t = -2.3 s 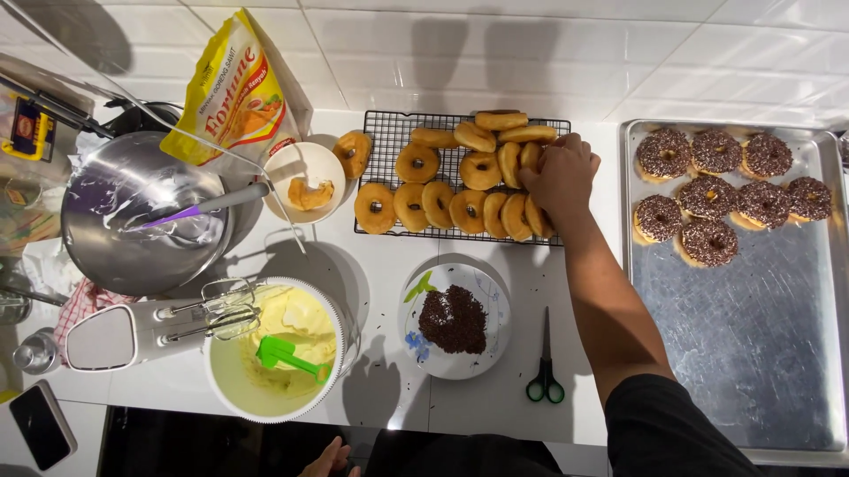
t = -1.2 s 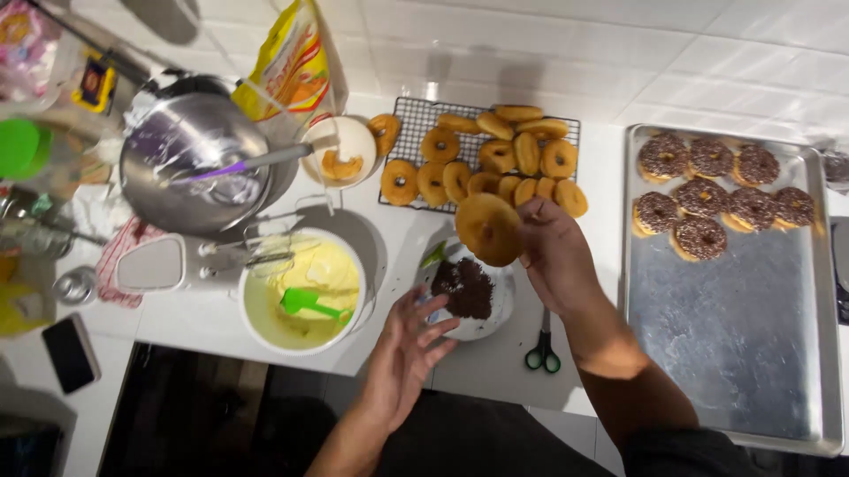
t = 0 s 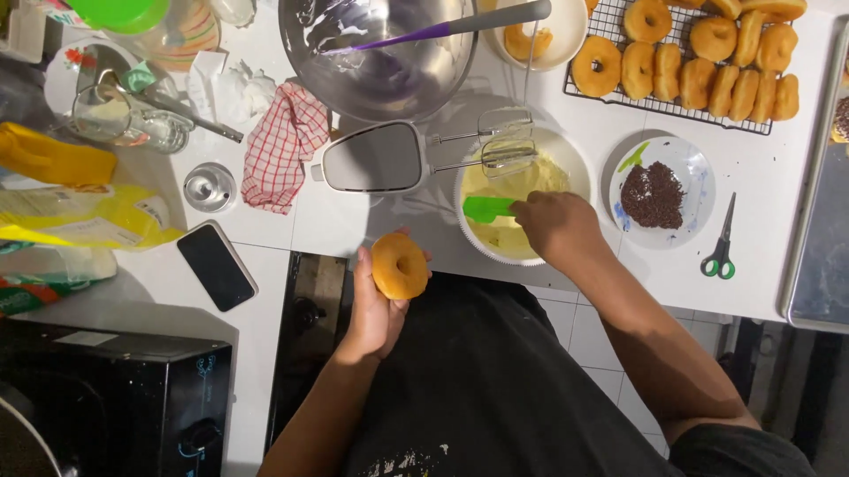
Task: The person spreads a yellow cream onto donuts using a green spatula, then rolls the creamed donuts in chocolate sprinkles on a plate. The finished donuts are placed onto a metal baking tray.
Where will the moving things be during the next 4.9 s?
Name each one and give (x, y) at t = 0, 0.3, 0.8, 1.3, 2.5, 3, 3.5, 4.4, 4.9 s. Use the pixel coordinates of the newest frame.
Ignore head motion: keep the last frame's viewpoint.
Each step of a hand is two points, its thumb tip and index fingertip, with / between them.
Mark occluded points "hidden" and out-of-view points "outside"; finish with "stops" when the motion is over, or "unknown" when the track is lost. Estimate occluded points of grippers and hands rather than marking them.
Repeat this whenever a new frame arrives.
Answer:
ring donut: (399, 266) (423, 248) (506, 217) (576, 199) (599, 213) (632, 203) (634, 222) (635, 244) (621, 245)
green spatula: (494, 208) (543, 208) (612, 234) (650, 234) (675, 241) (677, 240) (703, 221) (747, 207) (753, 225)
left hand: (359, 251)/(403, 232) (394, 236)/(414, 210) (463, 205)/(510, 179) (547, 196)/(575, 156) (555, 182)/(609, 184) (626, 243)/(604, 145) (593, 243)/(622, 170) (597, 223)/(643, 192) (564, 213)/(632, 194)
right hand: (536, 218)/(529, 219) (575, 209)/(574, 216) (663, 254)/(644, 244) (715, 259)/(703, 246) (738, 262)/(722, 246) (720, 270)/(697, 259) (755, 267)/(741, 242) (797, 241)/(801, 225) (802, 255)/(806, 244)

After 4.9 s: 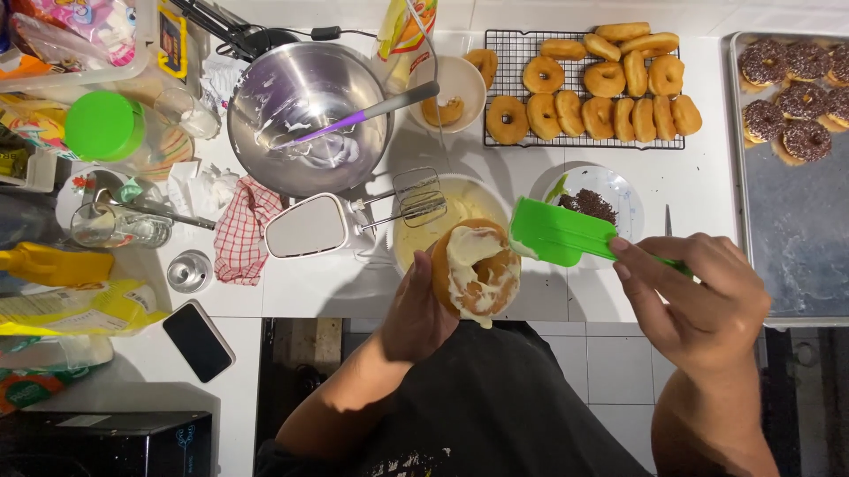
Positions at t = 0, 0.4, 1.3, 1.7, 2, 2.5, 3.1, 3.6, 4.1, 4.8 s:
ring donut: (476, 270) (475, 272) (442, 223) (431, 211) (445, 223) (456, 227) (462, 244) (458, 235) (453, 244) (462, 252)
green spatula: (578, 237) (568, 239) (557, 204) (512, 267) (534, 252) (520, 267) (532, 245) (565, 264) (566, 235) (557, 234)
left hand: (417, 251)/(484, 226) (417, 242)/(491, 226) (416, 241)/(430, 183) (428, 253)/(405, 169) (423, 250)/(432, 187) (425, 246)/(453, 196) (420, 264)/(455, 201) (423, 251)/(455, 197) (401, 224)/(448, 204) (413, 245)/(460, 212)
right hand: (620, 256)/(614, 247) (613, 257)/(609, 251) (592, 227)/(583, 236) (560, 276)/(544, 267) (585, 266)/(576, 249) (570, 271)/(559, 257) (590, 255)/(580, 245) (614, 262)/(605, 254) (613, 243)/(613, 234) (612, 248)/(612, 234)

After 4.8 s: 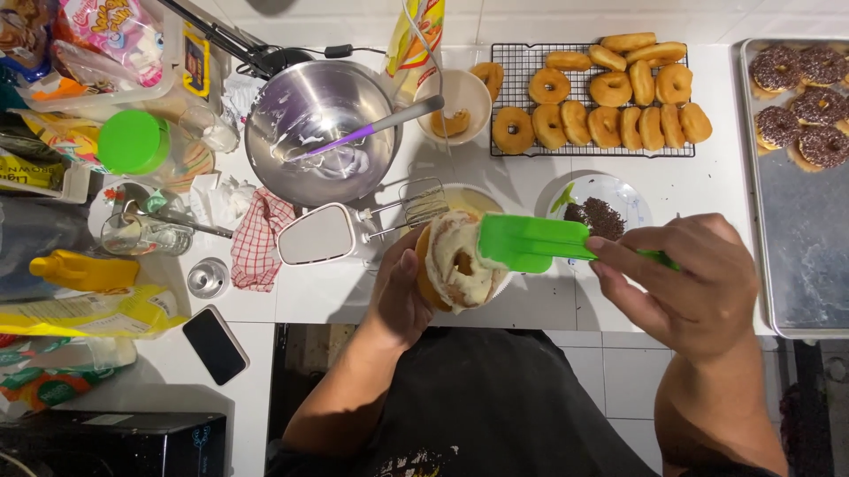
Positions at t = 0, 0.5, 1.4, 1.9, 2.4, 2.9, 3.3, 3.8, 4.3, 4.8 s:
ring donut: (459, 261) (438, 259) (456, 289) (451, 267) (454, 276) (462, 282) (449, 262) (445, 243) (435, 255) (444, 246)
green spatula: (550, 244) (543, 263) (540, 249) (558, 239) (547, 287) (533, 298) (542, 281) (525, 290) (524, 272) (530, 305)
left hand: (410, 254)/(458, 223) (392, 281)/(430, 220) (400, 267)/(465, 270) (404, 271)/(447, 223) (410, 253)/(469, 243) (433, 261)/(476, 276) (410, 277)/(446, 219) (435, 290)/(422, 197) (460, 316)/(383, 219) (468, 293)/(401, 232)
right hand: (605, 257)/(604, 243) (592, 279)/(587, 266) (595, 268)/(594, 253) (603, 266)/(605, 255) (609, 302)/(606, 285) (609, 305)/(591, 286) (607, 298)/(595, 280) (572, 316)/(568, 298) (571, 295)/(560, 282) (575, 321)/(572, 300)

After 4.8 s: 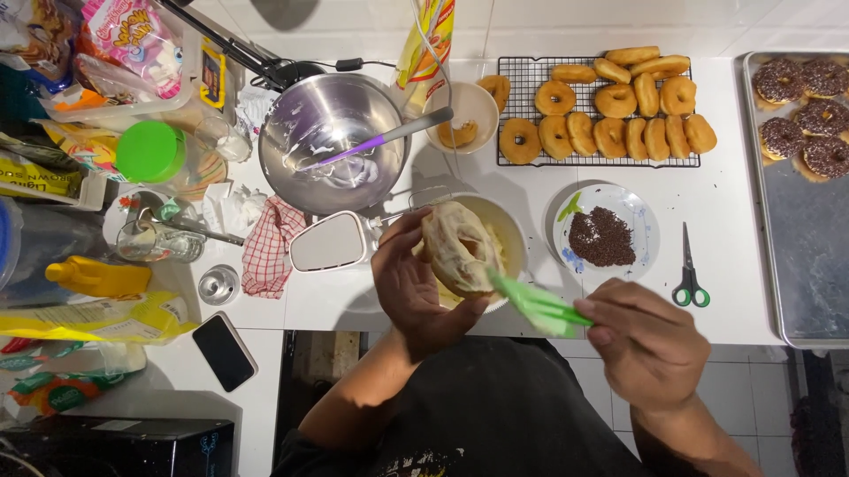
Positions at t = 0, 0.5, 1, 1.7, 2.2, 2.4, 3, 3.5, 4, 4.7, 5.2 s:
ring donut: (459, 249) (482, 282) (455, 279) (448, 242) (422, 238) (410, 243) (414, 268) (429, 287) (556, 284) (624, 241) (609, 240)
green spatula: (544, 307) (548, 222) (548, 227) (531, 270) (507, 282) (499, 319) (487, 267) (478, 268) stops
plate of chocolate sprinkles: (605, 232) (605, 232) (605, 232) (605, 232) (605, 232) (605, 232) (605, 232) (613, 237) (619, 245) (598, 237) (598, 237)
left hand: (482, 295)/(417, 235) (457, 321)/(467, 240) (411, 299)/(431, 235) (416, 264)/(432, 202) (449, 283)/(355, 234) (441, 283)/(340, 252) (366, 282)/(393, 238) (394, 296)/(423, 258) (542, 292)/(538, 252) (630, 263)/(622, 225) (541, 336)/(530, 317)
right hand: (587, 324)/(584, 303) (599, 253)/(599, 242) (599, 262)/(599, 257) (575, 307)/(572, 289) (523, 348)/(522, 314) (539, 358)/(527, 335) (505, 292)/(500, 274) (643, 273)/(646, 270) (659, 264)/(662, 261) (764, 272)/(783, 250) (602, 261)/(607, 222)

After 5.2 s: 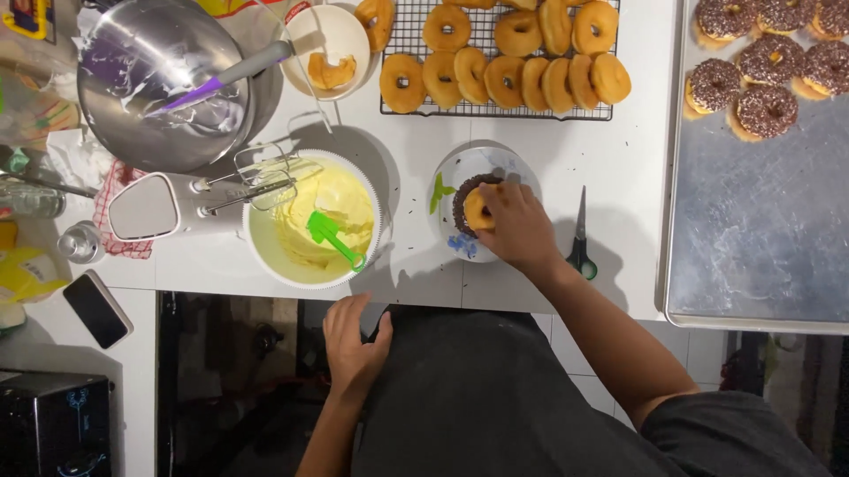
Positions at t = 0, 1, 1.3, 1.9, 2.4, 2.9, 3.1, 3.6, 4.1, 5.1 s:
ring donut: (484, 208) (473, 210) (473, 193) (486, 210) (474, 206) (505, 237) (492, 243) (550, 247) outside (822, 122)
left hand: (385, 313)/(372, 294) (356, 314)/(347, 296) (358, 318)/(350, 298) (355, 320)/(348, 303) (367, 321)/(362, 302) (429, 228)/(463, 218) (442, 235)/(475, 224) (459, 236)/(475, 218) (431, 258)/(429, 244) (447, 281)/(437, 267)
right hand: (476, 230)/(482, 187) (464, 230)/(477, 193) (463, 215)/(476, 180) (474, 230)/(484, 193) (492, 213)/(488, 187) (541, 231)/(499, 225) (529, 243)/(494, 231) (578, 257)/(556, 230) outside outside

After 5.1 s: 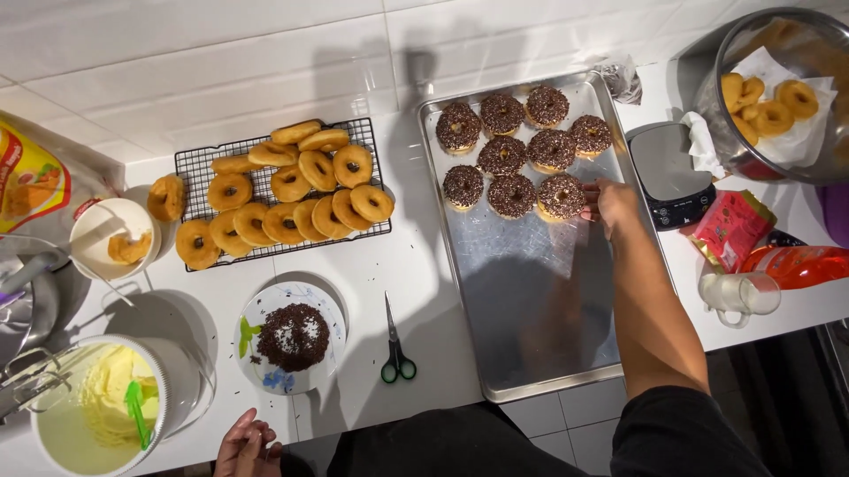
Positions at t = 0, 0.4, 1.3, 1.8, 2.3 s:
left hand: (256, 432)/(254, 415) (236, 454)/(234, 434) outside outside outside
right hand: (600, 183)/(581, 190) (589, 167)/(595, 162) (214, 254)/(218, 256) (202, 199)/(204, 192) (275, 244)/(280, 227)

